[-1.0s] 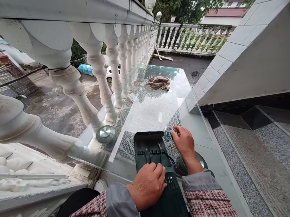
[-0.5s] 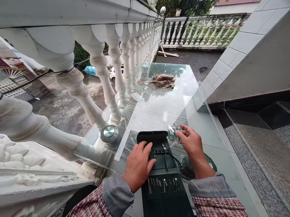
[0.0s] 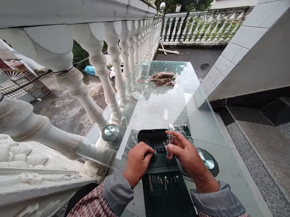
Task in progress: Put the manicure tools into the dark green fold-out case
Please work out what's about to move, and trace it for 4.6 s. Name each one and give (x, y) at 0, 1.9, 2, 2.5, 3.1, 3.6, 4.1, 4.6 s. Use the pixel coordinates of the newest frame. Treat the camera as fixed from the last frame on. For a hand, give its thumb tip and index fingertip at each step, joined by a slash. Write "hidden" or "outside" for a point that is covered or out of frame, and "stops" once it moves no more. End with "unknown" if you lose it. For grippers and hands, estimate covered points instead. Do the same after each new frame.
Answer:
medium nail clipper: (186, 130) (186, 130) (186, 130) (189, 129) (188, 133) (163, 143) (161, 144) (160, 149)
left hand: (150, 154)/(154, 154) (155, 154)/(154, 159) (154, 152)/(155, 156) (151, 150)/(154, 151) (158, 159)/(163, 158) (154, 160)/(159, 154) stops
right hand: (169, 143)/(167, 131) (192, 129)/(191, 125) (187, 130)/(186, 125) (190, 132)/(187, 132) (187, 134)/(185, 124) (162, 144)/(161, 137) (161, 143)/(160, 138) (161, 144)/(158, 142)

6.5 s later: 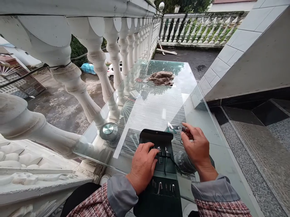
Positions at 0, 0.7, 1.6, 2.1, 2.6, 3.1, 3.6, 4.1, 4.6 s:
small nail clipper: (183, 129) (164, 149) (164, 156) stops
green-handled manicure scissors: (184, 136) (184, 136) (185, 136) (185, 136) (191, 144) (193, 138) (194, 141) (195, 145) (196, 148)
left hand: (153, 159)/(159, 153) (154, 158)/(160, 153) (154, 158)/(159, 153) (153, 158)/(159, 151) (153, 158)/(158, 148) (156, 153)/(160, 145) stops
right hand: (183, 133)/(182, 125) (165, 143)/(162, 141) (184, 133)/(182, 130) (188, 139)/(186, 140) (192, 146)/(192, 148) (189, 140)/(191, 141) (192, 145)/(191, 147) (192, 147)/(190, 149) (199, 148)/(199, 148)

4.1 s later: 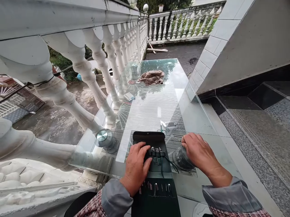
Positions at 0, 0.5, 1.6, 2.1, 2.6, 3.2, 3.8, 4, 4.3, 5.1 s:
green-handled manicure scissors: (186, 141) (189, 144) (218, 145) (210, 143) (163, 172) (154, 170) (153, 166) stops
right hand: (185, 143)/(184, 146) (192, 144)/(192, 144) (225, 148)/(222, 143) (220, 149)/(220, 143) (176, 194)/(161, 181) (159, 187)/(152, 182) (157, 175)/(153, 174) (155, 176)/(152, 174) (155, 174)/(153, 178) (161, 171)/(168, 173)

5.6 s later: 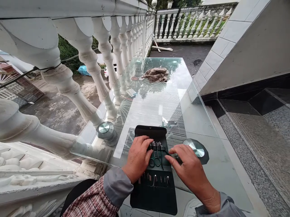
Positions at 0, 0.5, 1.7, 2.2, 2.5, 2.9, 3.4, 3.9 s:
green-handled scissors with shiny blades: (165, 122) (165, 122) (175, 135) (177, 133) (171, 136) (148, 150) (138, 155) (137, 159)
left hand: (150, 150)/(154, 141) (150, 147)/(155, 139) (140, 133)/(142, 131) (138, 134)/(140, 131) (134, 134)/(136, 133) (142, 142)/(141, 136) (138, 143)/(138, 134) (133, 138)/(131, 128)
right hand: (168, 155)/(170, 155) (176, 127)/(172, 124) (185, 136)/(183, 140) (185, 133)/(185, 136) (177, 136)/(177, 138) (152, 150)/(152, 155) (143, 165)/(136, 161) (140, 170)/(136, 170)

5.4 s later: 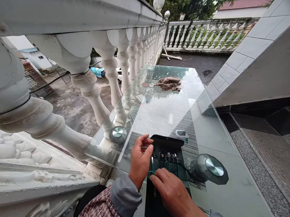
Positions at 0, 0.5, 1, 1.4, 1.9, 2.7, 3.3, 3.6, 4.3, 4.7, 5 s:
green-handled scissors with shiny blades: (153, 169) (153, 165) stops
green-handled metal nail file: (187, 138) (187, 138) (187, 138) (187, 138) (191, 139) (202, 147) (215, 154) (238, 163) (160, 166) (158, 164) (158, 164)
left hand: (152, 145)/(149, 136) (152, 146)/(150, 138) (152, 146)/(150, 138) (152, 146)/(150, 138) (153, 145)/(151, 137) (156, 144)/(154, 136) (158, 144)/(156, 137) (155, 144)/(154, 137) (154, 147)/(153, 140) stops
right hand: (157, 179)/(152, 183) (156, 174)/(152, 176) (153, 169)/(158, 175) (191, 147)/(188, 141) (193, 147)/(191, 143) (217, 151)/(219, 150) (221, 154)/(222, 158) (240, 163)/(246, 167) (168, 174)/(160, 168) (163, 173)/(157, 169) (165, 174)/(158, 168)

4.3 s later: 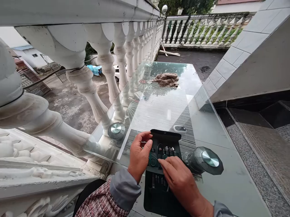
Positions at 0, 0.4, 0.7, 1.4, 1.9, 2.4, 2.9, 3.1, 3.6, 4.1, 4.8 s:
green-handled metal nail file: (157, 159) (153, 158) (153, 158) (153, 159) (153, 159) (153, 159) (152, 159) (152, 159) hidden hidden (151, 152)
left hand: (151, 141)/(151, 134) (149, 142)/(149, 135) (150, 142)/(150, 136) (151, 143)/(151, 137) (151, 143)/(152, 137) (151, 143)/(152, 137) (151, 143)/(152, 136) (151, 143)/(152, 137) (151, 143)/(152, 137) (148, 152)/(153, 150) (144, 151)/(145, 155)
right hand: (165, 166)/(157, 160) (160, 165)/(155, 162) (162, 166)/(156, 161) (163, 168)/(156, 161) (157, 169)/(155, 166) (157, 167)/(158, 168) (157, 167)/(152, 159) (157, 166)/(152, 158) (157, 166)/(154, 163) (155, 163)/(155, 165) (155, 161)/(154, 163)

